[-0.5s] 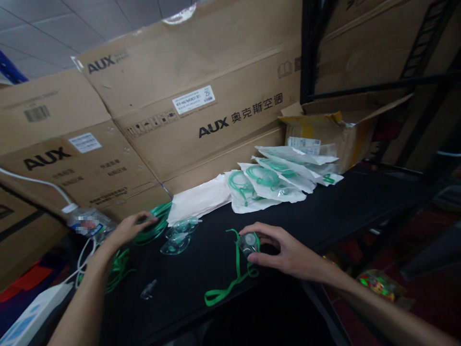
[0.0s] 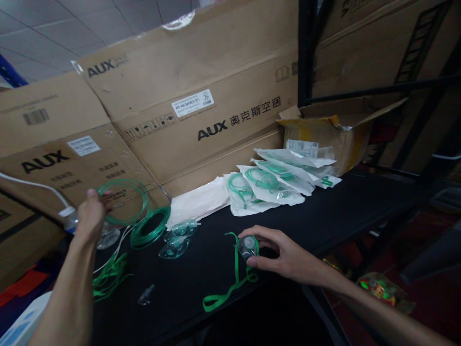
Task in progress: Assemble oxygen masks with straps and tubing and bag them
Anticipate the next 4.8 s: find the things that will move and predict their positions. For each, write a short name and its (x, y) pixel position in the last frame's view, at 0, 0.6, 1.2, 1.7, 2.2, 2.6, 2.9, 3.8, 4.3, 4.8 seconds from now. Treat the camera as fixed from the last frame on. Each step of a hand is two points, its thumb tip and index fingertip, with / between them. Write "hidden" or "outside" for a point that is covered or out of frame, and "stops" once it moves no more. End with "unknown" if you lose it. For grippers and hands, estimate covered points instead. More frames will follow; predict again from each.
oxygen mask with green strap: (249, 248) (288, 222) (290, 279) (282, 280) (284, 275) (277, 277) (277, 283) (275, 289) (282, 261) (273, 274)
coil of green tubing: (123, 201) (205, 203) (232, 253) (236, 262) (235, 270) (231, 259) (232, 263) (235, 253) (233, 255) (223, 265)
left hand: (114, 188)/(109, 187) (175, 209)/(195, 197) (205, 245)/(217, 230) (206, 241)/(210, 236) (199, 267)/(201, 264) (205, 282)/(216, 280) (214, 288)/(217, 289) (211, 246)/(212, 246) (212, 242)/(221, 233) (222, 240)/(227, 234)
right hand: (246, 265)/(237, 243) (292, 219)/(280, 212) (276, 302)/(264, 281) (262, 298)/(255, 284) (264, 293)/(259, 284) (261, 295)/(250, 273) (258, 301)/(248, 283) (260, 312)/(244, 285) (264, 274)/(258, 259) (259, 294)/(249, 272)

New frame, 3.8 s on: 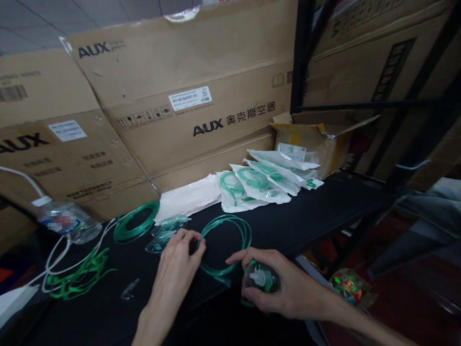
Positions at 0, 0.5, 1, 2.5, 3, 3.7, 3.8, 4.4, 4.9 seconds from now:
oxygen mask with green strap: (261, 277) (269, 252) (260, 265) (243, 231) (238, 230) (231, 232) (231, 236) (231, 236) (248, 256)
coil of green tubing: (225, 246) (223, 249) (212, 257) (211, 268) (211, 271) (210, 273) (210, 274) (208, 274) (213, 273)
left hand: (201, 240)/(202, 241) (202, 237)/(212, 228) (213, 234)/(217, 229) (220, 237)/(226, 235) (222, 236)/(226, 234) (215, 235)/(224, 235) (216, 235)/(224, 237) (209, 231)/(211, 223) (180, 269)/(179, 270)
right hand: (246, 298)/(232, 274) (252, 264)/(246, 251) (246, 283)/(238, 263) (234, 239)/(232, 241) (226, 233)/(232, 245) (222, 241)/(226, 243) (225, 245)/(224, 243) (218, 227)/(224, 238) (232, 250)/(235, 242)

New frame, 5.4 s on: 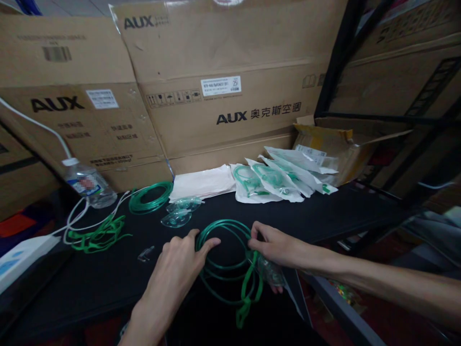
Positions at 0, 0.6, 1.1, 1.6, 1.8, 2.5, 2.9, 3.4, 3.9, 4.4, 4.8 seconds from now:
oxygen mask with green strap: (269, 271) (281, 321) (280, 298) (281, 248) (274, 252) (265, 270) (274, 264) (268, 247) (267, 253) (265, 232) (266, 232)
coil of green tubing: (226, 260) (231, 275) (238, 259) (244, 219) (244, 220) (240, 226) (251, 218) (250, 206) (248, 206) (261, 197) (252, 196)
left hand: (213, 240)/(196, 234) (208, 246)/(207, 257) (222, 239)/(214, 253) (222, 228)/(220, 221) (223, 225)/(220, 217) (243, 240)/(247, 247) (230, 221)/(229, 219) (227, 215)/(225, 208) (238, 216)/(233, 218) (239, 239)/(227, 219) (238, 238)/(238, 241)
right hand: (248, 244)/(253, 242) (257, 277)/(265, 279) (265, 255)/(256, 270) (266, 210)/(264, 218) (258, 216)/(262, 223) (239, 235)/(244, 248) (260, 229)/(254, 228) (260, 213)/(253, 215) (261, 209)/(250, 217) (269, 198)/(260, 208) (268, 191)/(265, 208)

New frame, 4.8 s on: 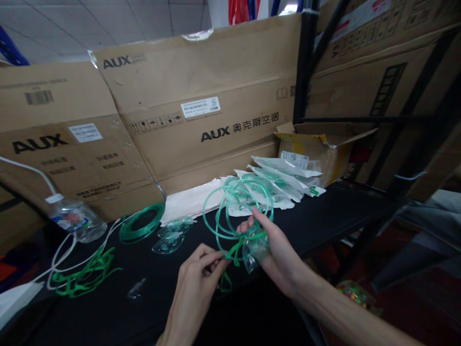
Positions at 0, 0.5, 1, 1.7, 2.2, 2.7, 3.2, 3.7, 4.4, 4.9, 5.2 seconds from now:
oxygen mask with green strap: (254, 250) (248, 264) (258, 250) (263, 256) (321, 294) (335, 313) (340, 331) (343, 334) (341, 336) outside (287, 330)
coil of green tubing: (238, 213) (230, 225) (236, 218) (239, 226) (284, 259) (289, 284) (288, 306) (287, 311) (283, 310) (228, 317) (235, 301)
white and clear packaging pouch: (191, 201) (191, 201) (191, 201) (189, 189) (216, 239) (220, 238) (221, 236) (223, 241) (225, 243) (224, 233) (227, 228)
left hand: (230, 259)/(231, 262) (238, 241)/(243, 236) (158, 224)/(159, 219) (161, 189)/(159, 186) (254, 280)/(262, 272) (216, 286)/(221, 258) (224, 281)/(223, 262) (216, 294)/(226, 275) (211, 289)/(229, 270) (221, 278)/(229, 270) (216, 256)/(219, 249)
right hand: (252, 207)/(252, 224) (233, 226)/(231, 229) (245, 216)/(246, 221) (246, 221)/(252, 231) (291, 244)/(298, 258) (294, 263)/(299, 269) (290, 285)/(296, 293) (289, 291)/(296, 300) (287, 290)/(288, 292) (237, 304)/(254, 321) (243, 277)/(237, 279)

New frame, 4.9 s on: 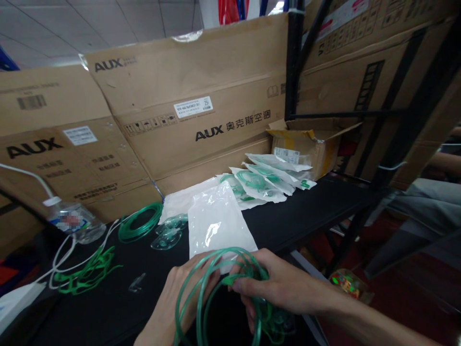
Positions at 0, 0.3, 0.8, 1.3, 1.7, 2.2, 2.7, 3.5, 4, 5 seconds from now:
oxygen mask with green strap: (277, 322) (275, 307) (283, 307) (269, 284) (255, 282) (248, 259) (246, 261) (233, 226) (227, 226) (235, 230)
coil of green tubing: (220, 298) (228, 286) (240, 282) (241, 259) (231, 246) (228, 240) (218, 244) (219, 223) (217, 228) (224, 235)
white and clear packaging pouch: (219, 227) (221, 222) (209, 206) (213, 211) (215, 206) (216, 206) (212, 216) (219, 212) (227, 233) (233, 241)
left hand: (216, 268)/(223, 260) (210, 247)/(213, 241) (217, 238)/(218, 237) (230, 252)/(234, 253) (241, 252)/(247, 256) (234, 241)/(237, 246) (240, 242)/(246, 241) (246, 254)/(254, 252) (253, 283)/(251, 263) (222, 280)/(240, 286)
right hand: (227, 285)/(244, 301) (235, 264)/(230, 267) (246, 261)/(243, 242) (247, 237)/(244, 240) (244, 232)/(240, 232) (249, 237)/(238, 235) (252, 237)/(238, 231) (244, 238)/(241, 232) unknown

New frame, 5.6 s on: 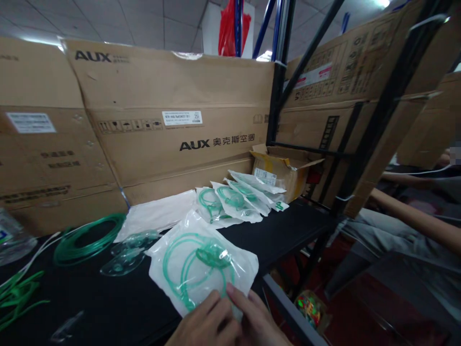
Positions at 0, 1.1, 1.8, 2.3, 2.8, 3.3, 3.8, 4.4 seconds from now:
oxygen mask with green strap: (213, 256) (257, 179) stops
coil of green tubing: (197, 270) (251, 178) stops
white and clear packaging pouch: (202, 267) (254, 181) stops
clear green strapless oxygen mask: hidden (129, 247) (129, 247) (129, 247) (129, 247) (129, 247) (137, 248) (182, 261)
right hand: (232, 291)/(220, 288) (276, 200)/(275, 198) (253, 199)/(255, 192) (249, 194)/(251, 185) (248, 205)/(247, 204) (142, 245)/(140, 234) unknown

